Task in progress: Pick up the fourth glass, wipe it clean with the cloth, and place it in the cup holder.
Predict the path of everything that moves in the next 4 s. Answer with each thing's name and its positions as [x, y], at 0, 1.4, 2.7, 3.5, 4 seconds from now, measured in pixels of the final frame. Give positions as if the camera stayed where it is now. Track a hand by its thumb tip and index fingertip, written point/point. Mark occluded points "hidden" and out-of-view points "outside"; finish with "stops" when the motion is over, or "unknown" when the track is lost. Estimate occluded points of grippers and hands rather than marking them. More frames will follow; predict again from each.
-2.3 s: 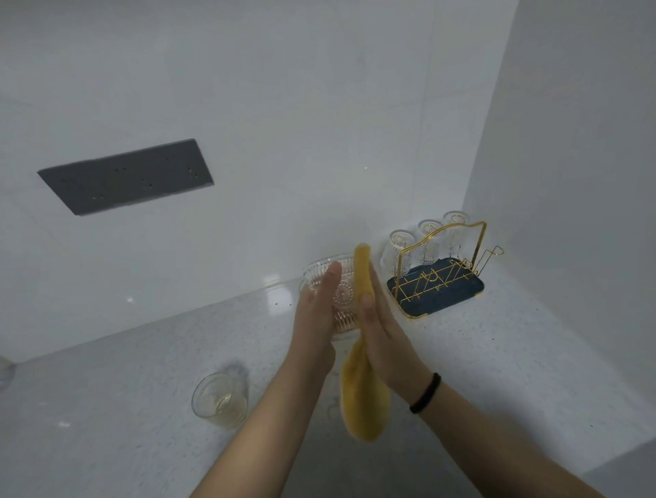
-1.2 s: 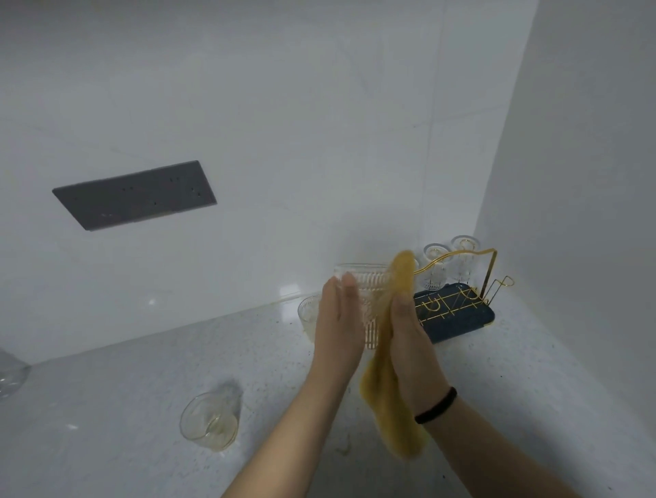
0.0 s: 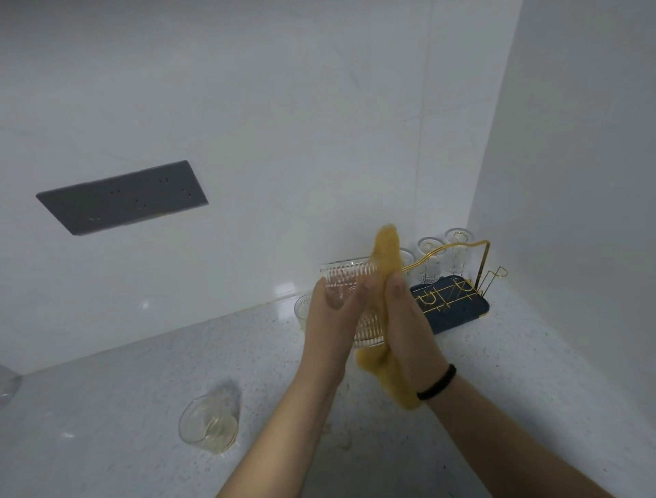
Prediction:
ribbed clear drinking glass: [356, 300] [364, 323] [374, 320] [378, 330] [375, 332]
yellow cloth: [385, 318] [408, 300] [405, 378] stops
left hand: [374, 273]/[366, 293] [379, 315]/[379, 305] [376, 354]/[362, 307] [368, 301]/[389, 321] [367, 320]/[381, 323]
right hand: [390, 264]/[360, 261] [407, 217]/[375, 239] [389, 359]/[352, 329] [384, 361]/[362, 328] [381, 375]/[357, 332]

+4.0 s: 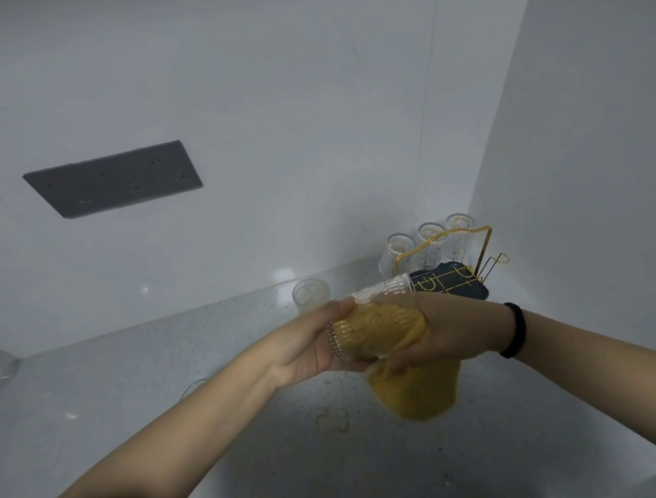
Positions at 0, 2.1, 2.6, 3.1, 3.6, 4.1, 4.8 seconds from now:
ribbed clear drinking glass: [373, 319] [380, 330] [380, 312] [369, 362] [329, 267] [332, 266] [339, 265]
yellow cloth: [406, 362] hidden [417, 378] [439, 378] [388, 311] [372, 315] [378, 324]
left hand: [365, 308]/[380, 310] [368, 325]/[387, 321] [381, 329]/[373, 300] [387, 376]/[403, 331] [337, 245]/[353, 249] [346, 239]/[341, 254] [365, 251]/[351, 259]

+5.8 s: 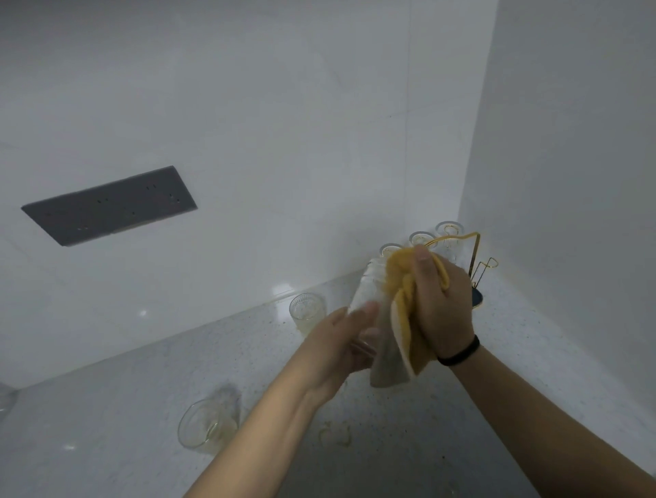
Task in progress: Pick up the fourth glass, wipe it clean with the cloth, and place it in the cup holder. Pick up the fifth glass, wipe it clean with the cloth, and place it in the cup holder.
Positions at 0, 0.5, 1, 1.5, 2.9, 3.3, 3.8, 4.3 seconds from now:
ribbed clear drinking glass: [373, 303] [403, 305] [432, 305] [444, 297] [421, 299] stops
yellow cloth: [403, 318] [444, 312] [480, 312] [484, 299] [478, 300] [476, 303] [431, 330] [357, 344]
left hand: [379, 304]/[394, 312] [390, 293]/[420, 304] [423, 291]/[455, 308] [452, 290]/[443, 299] [440, 296]/[415, 268] [437, 298]/[414, 268] [377, 305]/[360, 296] [314, 320]/[280, 309]
right hand: [419, 246]/[415, 285] [467, 252]/[459, 288] [496, 253]/[487, 287] [495, 247]/[495, 281] [488, 267]/[490, 285] [487, 269]/[488, 287] [433, 288]/[436, 310] [367, 310]/[364, 328]

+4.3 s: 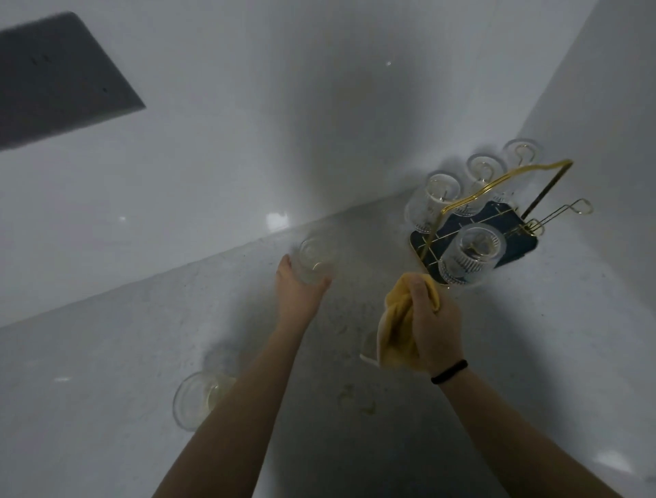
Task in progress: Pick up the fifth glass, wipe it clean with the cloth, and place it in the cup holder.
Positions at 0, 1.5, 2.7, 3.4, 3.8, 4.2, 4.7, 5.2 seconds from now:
ribbed clear drinking glass: [314, 259] [384, 329] [459, 342] [445, 323] [466, 313] [474, 322] [472, 310] [464, 290]
yellow cloth: [400, 323] [450, 387] [496, 440] [510, 389] [519, 387] [514, 394] [533, 398] [538, 380]
left hand: [331, 274]/[284, 255] [430, 298]/[415, 284] [512, 304]/[503, 297] [545, 318]/[466, 281] [532, 298]/[437, 267] [537, 302]/[460, 310] [543, 291]/[457, 284] [562, 316]/[437, 277]
right hand: [414, 277]/[412, 304] [455, 354]/[430, 284] [535, 285]/[457, 302] [544, 325]/[473, 289] [579, 310]/[509, 275] [561, 303]/[480, 285] [581, 309]/[511, 277] [595, 315]/[539, 282]

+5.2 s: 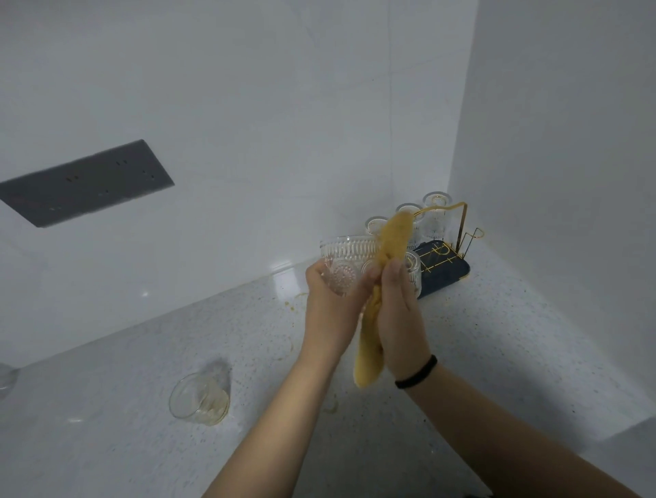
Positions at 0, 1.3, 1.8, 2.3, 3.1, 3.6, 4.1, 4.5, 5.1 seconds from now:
ribbed clear drinking glass: [351, 267] [369, 320] [382, 311] [382, 304] [391, 301] [388, 308] [384, 316] [387, 324] [357, 296]
yellow cloth: [376, 303] [373, 335] [389, 327] [398, 315] [447, 342] [433, 329] [407, 320] [403, 338] [436, 296]
left hand: [376, 260]/[337, 262] [371, 292]/[372, 305] [369, 295]/[380, 299] [379, 280]/[384, 291] [392, 338]/[375, 283] [388, 315]/[389, 287] [376, 287]/[394, 301] [382, 321]/[400, 329] [379, 291]/[382, 283]
right hand: [392, 258]/[371, 248] [365, 357]/[359, 342] [388, 364]/[364, 327] [384, 344]/[365, 318] [409, 322]/[376, 303] [399, 339]/[381, 329] [395, 346]/[370, 323] [405, 365]/[373, 326] [421, 243]/[413, 237]

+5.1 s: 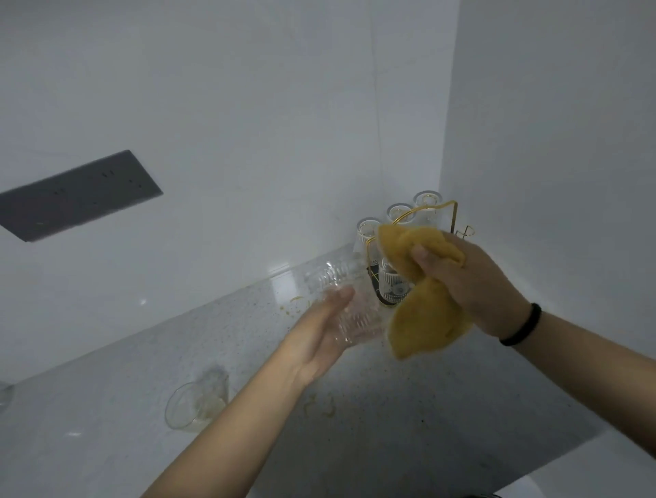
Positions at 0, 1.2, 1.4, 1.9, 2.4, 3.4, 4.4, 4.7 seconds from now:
ribbed clear drinking glass: [345, 300] [338, 274] [349, 297] [364, 312] [386, 288] [434, 260] [439, 251] [425, 237]
yellow cloth: [423, 298] [389, 300] [388, 309] [416, 350] [431, 332] [476, 291] [475, 265] [484, 274]
left hand: [366, 294]/[371, 286] [374, 267]/[364, 264] [370, 280]/[378, 278] [366, 290]/[389, 304] [369, 274]/[398, 285] [456, 264]/[423, 260] [430, 242]/[431, 250] [427, 230]/[398, 229]
right hand: [406, 245]/[399, 239] [400, 245]/[365, 252] [395, 240]/[366, 236] [393, 238]/[400, 285] [440, 234]/[432, 273] [492, 208]/[493, 244] [493, 204]/[485, 235] [511, 226]/[505, 251]

